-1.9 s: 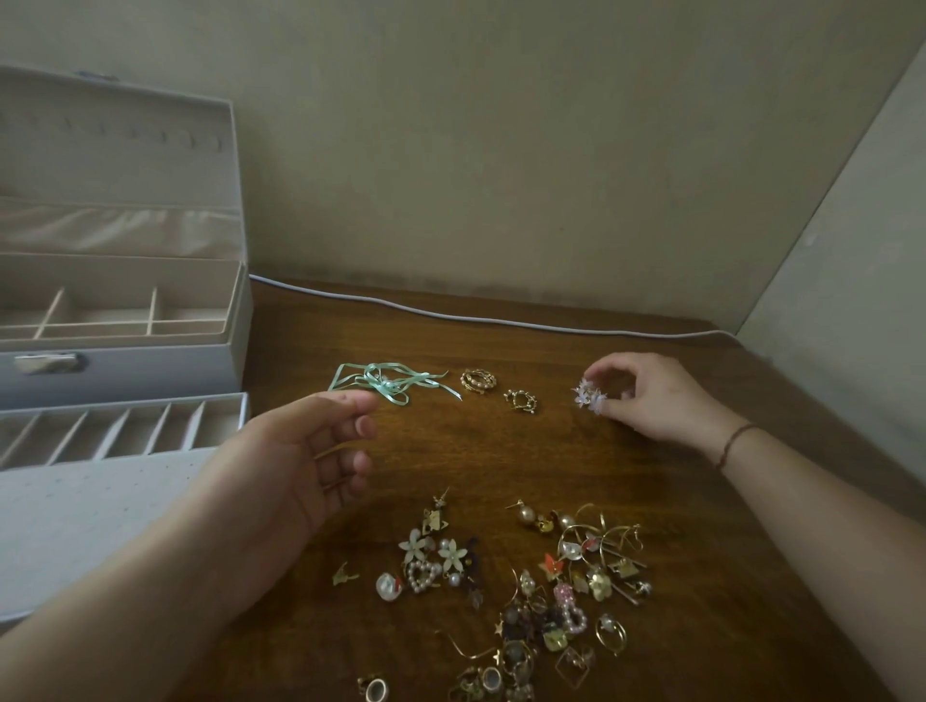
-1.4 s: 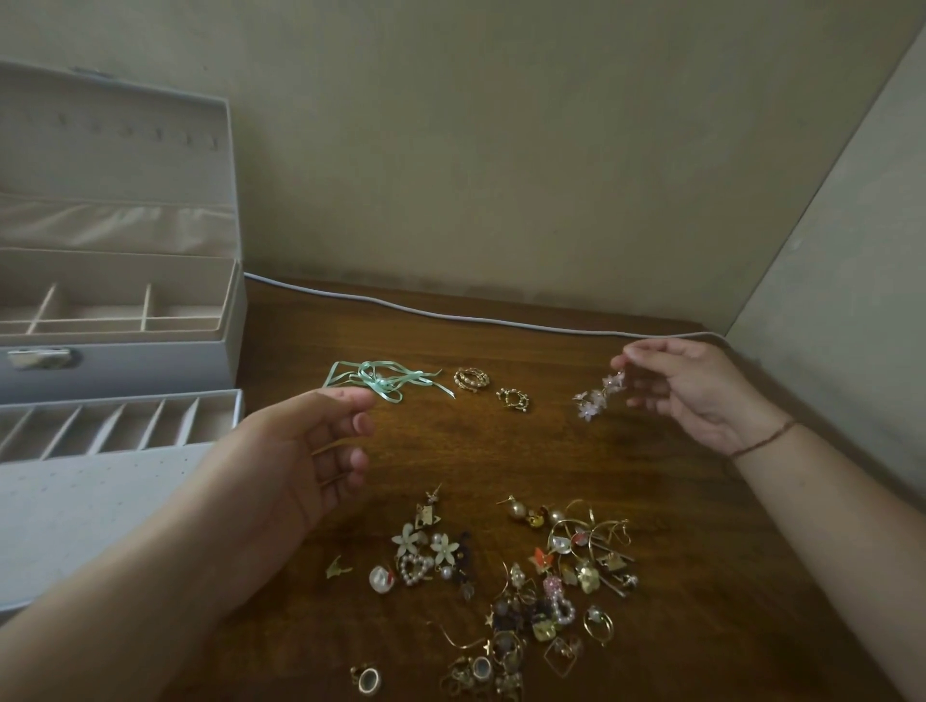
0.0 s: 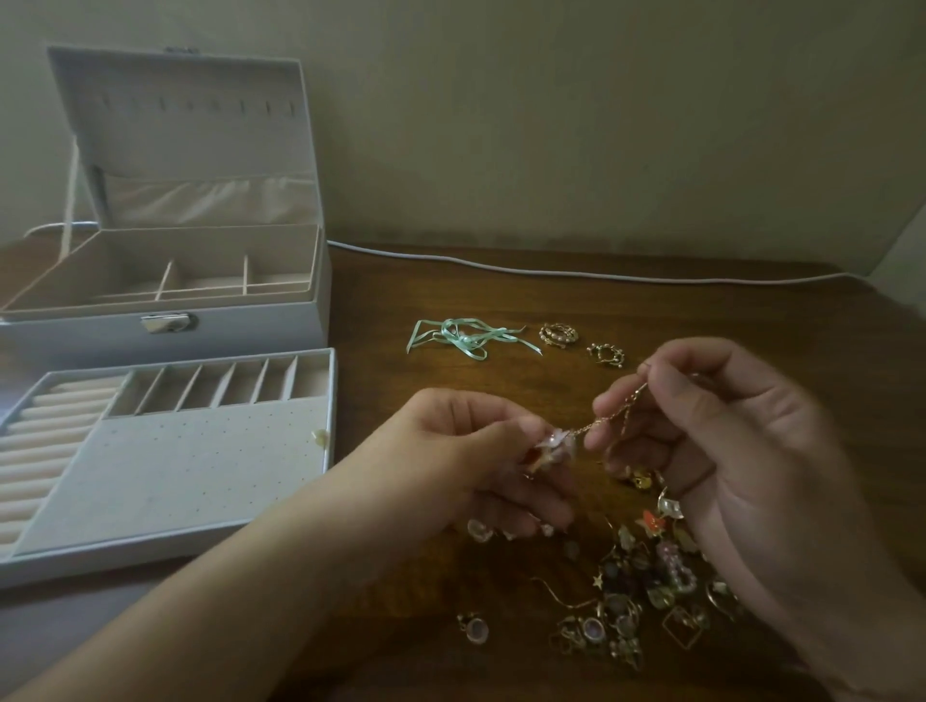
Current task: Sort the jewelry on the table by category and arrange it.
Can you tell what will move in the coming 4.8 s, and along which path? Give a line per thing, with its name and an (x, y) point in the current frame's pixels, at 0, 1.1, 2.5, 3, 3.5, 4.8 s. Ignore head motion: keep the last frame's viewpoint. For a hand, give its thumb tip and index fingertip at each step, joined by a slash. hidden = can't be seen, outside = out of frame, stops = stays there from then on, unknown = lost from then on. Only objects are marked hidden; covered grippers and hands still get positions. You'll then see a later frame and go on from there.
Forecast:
pale lilac flower cluster earring: (556, 447) (535, 425) (694, 343) (692, 351) stops
gold and orange star dangle earring: (625, 410) (719, 431) (641, 629) stops
left hand: (544, 422)/(567, 460) (549, 443)/(551, 401) (563, 483)/(570, 446) (449, 419)/(498, 408) (475, 528)/(495, 498) (523, 506)/(524, 493)
right hand: (669, 385)/(646, 390) (732, 377)/(721, 406) (699, 329)/(700, 331) (692, 364)/(679, 333) (548, 457)/(520, 436) (530, 503)/(523, 491)

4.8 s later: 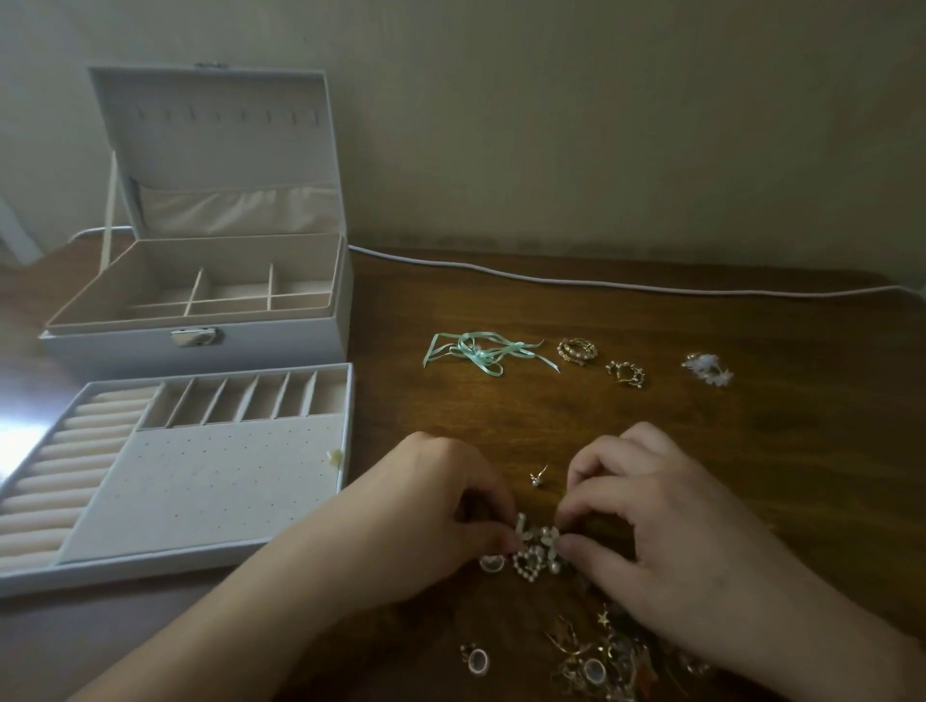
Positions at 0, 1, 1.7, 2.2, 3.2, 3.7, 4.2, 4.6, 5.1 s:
white flower earring with pearl drop: (550, 540) (831, 313) (779, 368) stops
white flower earring with pearl drop: (519, 527) (540, 480) (552, 438) (615, 458) (794, 358) (798, 363) stops
dark purple dangle earring: (577, 552) (577, 552) (577, 552) (577, 552) (577, 552) (577, 552) (577, 552) (586, 538) (600, 517)
left hand: (531, 537)/(533, 522) (553, 497)/(541, 469) (581, 498)/(518, 458) (672, 549)/(582, 475) (579, 494)/(583, 450) (483, 462)/(535, 423) (480, 515)/(569, 458) (525, 589)/(583, 480) (595, 534)/(586, 470)
right hand: (536, 539)/(531, 522) (839, 306)/(829, 309) (782, 350)/(786, 364) (590, 490)/(588, 480) (796, 352)/(794, 366) (685, 412)/(666, 401) (632, 553)/(588, 528) (639, 575)/(590, 572) (604, 523)/(587, 513)

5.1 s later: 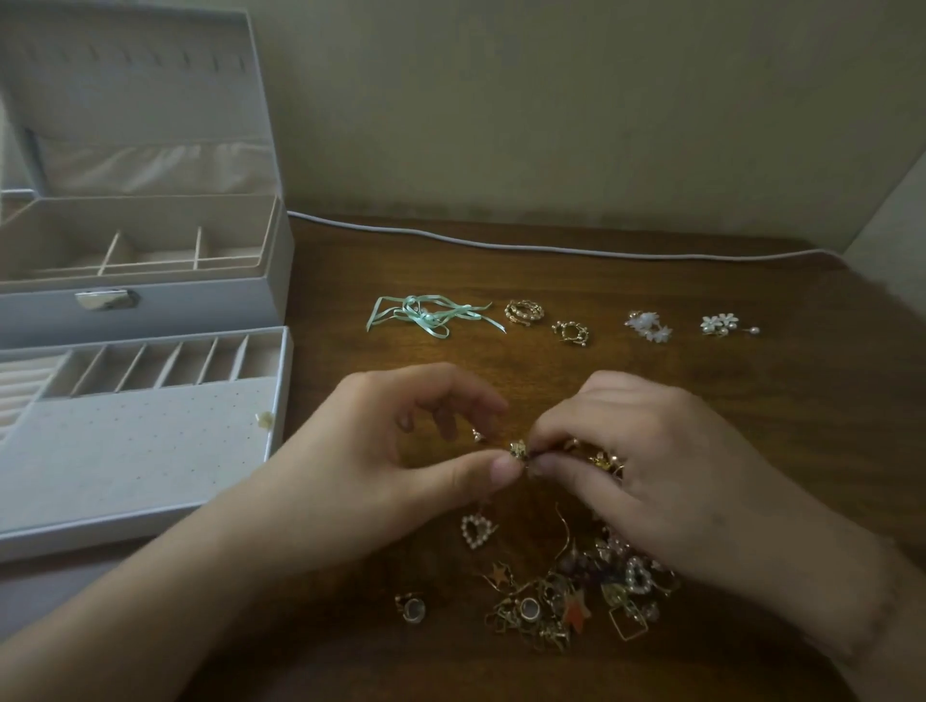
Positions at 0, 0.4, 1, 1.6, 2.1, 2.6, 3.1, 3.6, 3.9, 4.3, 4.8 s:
dark purple dangle earring: (532, 460) (505, 444) (414, 375) hidden hidden (407, 369) stops
dark purple dangle earring: (572, 563) (572, 563) (572, 563) (576, 573) (549, 416) (414, 392) (423, 401) hidden hidden hidden hidden
gold spiral wire earring: (648, 463) (648, 463) (648, 463) (648, 463) (648, 463) (648, 463) (650, 470) (689, 446) (611, 397) (555, 383) (556, 365)
left hand: (520, 469)/(517, 413) (510, 466)/(515, 459) (403, 370)/(407, 363) (466, 391)/(466, 385) (565, 415)/(557, 429) (424, 361)/(409, 393) (432, 353)/(401, 371) (546, 455)/(546, 426) (596, 459)/(585, 388) (521, 380)/(532, 377) (544, 370)/(540, 358)
right hand: (535, 465)/(521, 458) (511, 452)/(508, 407) (575, 552)/(522, 500) (582, 594)/(555, 560) (555, 429)/(547, 421) (654, 336)/(645, 322) (641, 449)/(642, 451) (722, 430)/(689, 430) (641, 387)/(632, 397) (702, 463)/(652, 411) (691, 492)/(679, 477)

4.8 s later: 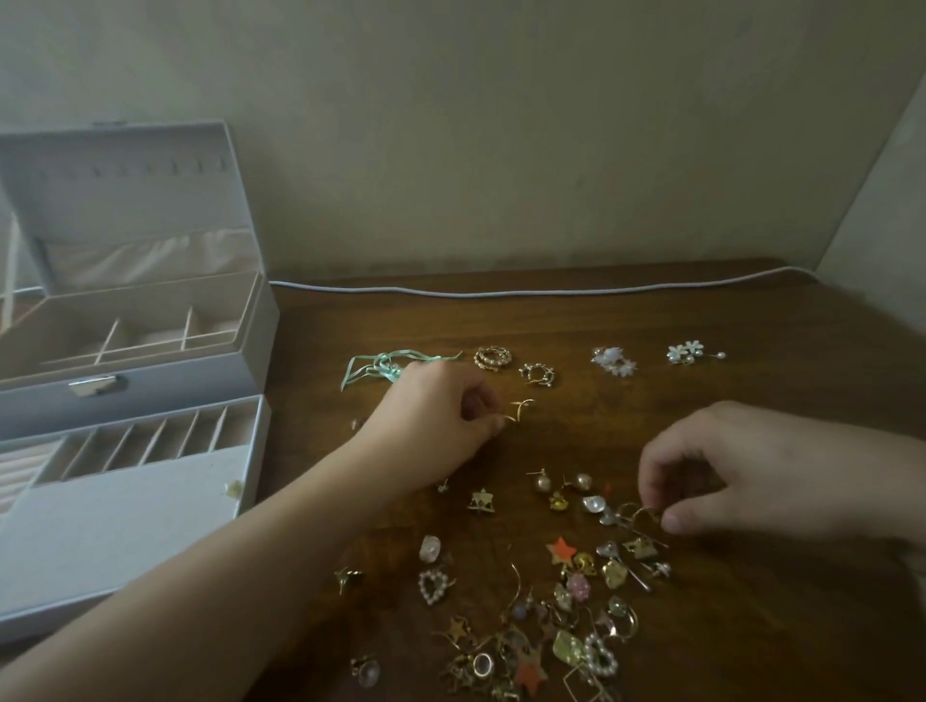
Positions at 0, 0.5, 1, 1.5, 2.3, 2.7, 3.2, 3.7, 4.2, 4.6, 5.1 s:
gold spiral wire earring: (517, 410) (506, 437) stops
gold spiral wire earring: (639, 515) (591, 409) (545, 417) (516, 420) stops
pearl stud earring: (583, 482) (583, 482) (583, 482) (583, 482) (583, 482) (554, 560) (611, 394) (596, 416) (600, 420) stops
pearl stud earring: (543, 482) (543, 482) (543, 482) (543, 482) (543, 482) (543, 482) (543, 482) (543, 482) (555, 498) (629, 410) (622, 429)
gold star and square earring: (482, 501) (482, 501) (482, 501) (482, 501) (482, 501) (482, 501) (482, 501) (482, 501) (482, 501) (482, 501) (461, 541)
left hand: (505, 415)/(502, 404) (440, 473)/(446, 450) (463, 487)/(484, 493) (469, 498)/(488, 487) (440, 498)/(503, 452) (449, 528)/(512, 481) (450, 523)/(516, 490) (447, 521)/(512, 497) (481, 493)/(514, 496) (413, 418)/(471, 425) (408, 406)/(444, 411)
right hand: (646, 530)/(630, 516) (580, 399)/(587, 408) (524, 397)/(541, 411) (511, 396)/(519, 411) (581, 448)/(531, 445) (527, 572)/(503, 550) (610, 407)/(602, 392) (585, 427)/(587, 411) (539, 512)/(531, 493) (619, 416)/(620, 407) (464, 555)/(464, 521)

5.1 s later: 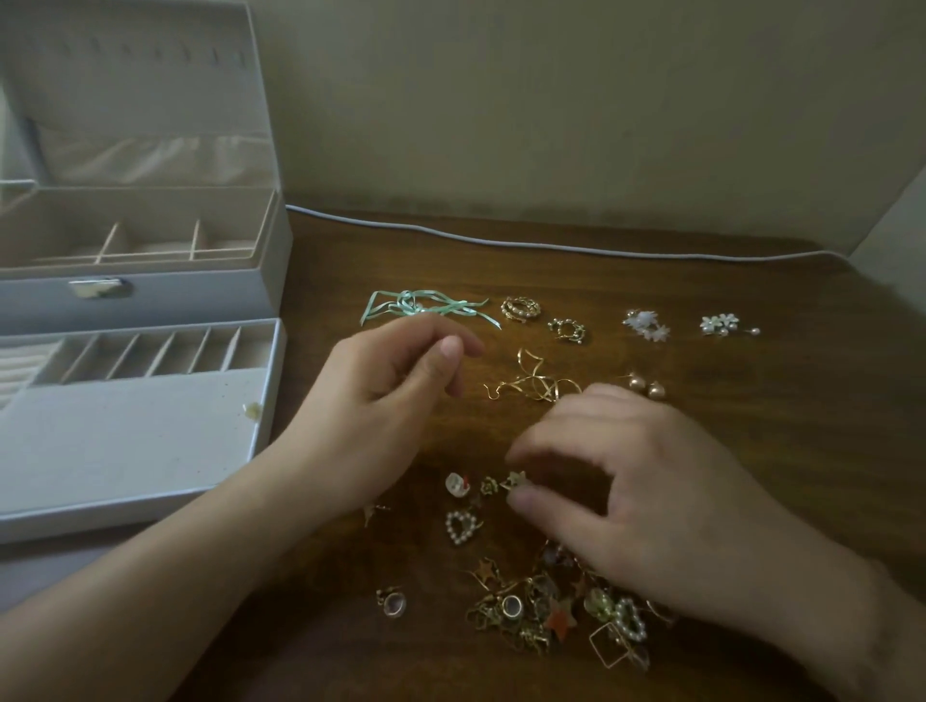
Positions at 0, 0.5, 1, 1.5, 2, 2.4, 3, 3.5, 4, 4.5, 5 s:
gold star and square earring: (515, 482) (581, 411) (721, 365) (714, 373) (706, 380) (699, 387) stops
gold star and square earring: (676, 511) (676, 511) (676, 511) (676, 511) (707, 395) (725, 381) (719, 383) stops
pearl heart earring: (629, 620) (629, 620) (629, 620) (629, 620) (629, 620) (629, 620) (629, 620) (633, 614) (837, 409) (779, 382) (777, 382)
left hand: (454, 340)/(490, 350) (480, 369)/(501, 382) (499, 392)/(510, 400) (499, 415)/(514, 408) (504, 423)/(517, 418) (499, 412)/(509, 409) (495, 417)/(504, 412) stops
right hand: (509, 497)/(500, 465) (587, 420)/(581, 420) (713, 363)/(725, 370) (695, 458)/(690, 448) (714, 397)/(712, 398) (727, 372)/(734, 373) (685, 386)/(679, 357) (630, 639)/(577, 607) (824, 430)/(791, 403) (760, 377)/(758, 376) (791, 357)/(763, 348)

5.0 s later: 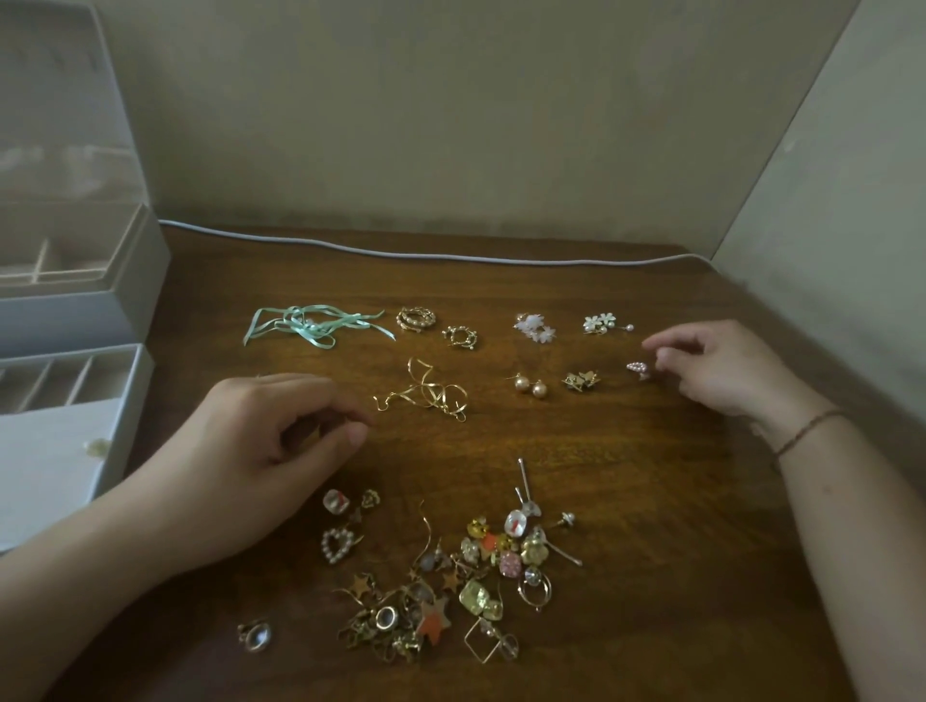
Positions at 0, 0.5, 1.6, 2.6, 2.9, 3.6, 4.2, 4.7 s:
pearl heart earring: (339, 544) (339, 544) (568, 318) (638, 372) stops
clear crystal stud earring: (336, 502) (336, 502) (336, 502) (342, 501) (346, 499) (304, 465) (273, 440) (247, 460)
clear crystal stud earring: (515, 522) (515, 522) (515, 522) (515, 522) (515, 522) (478, 466) (297, 458) (276, 490)
left hand: (364, 431)/(381, 425) (341, 469)/(369, 450) (373, 414)/(372, 411) (347, 512)/(360, 471) (358, 509)/(356, 494) (263, 455)/(271, 450) (276, 448)/(282, 431) (242, 444)/(277, 444)
right hand: (655, 349)/(634, 342) (516, 407)/(481, 399) (565, 318)/(559, 307) (597, 319)/(592, 320) (525, 564)/(485, 519) (484, 475)/(463, 465) (291, 455)/(276, 420) (275, 429)/(266, 442)

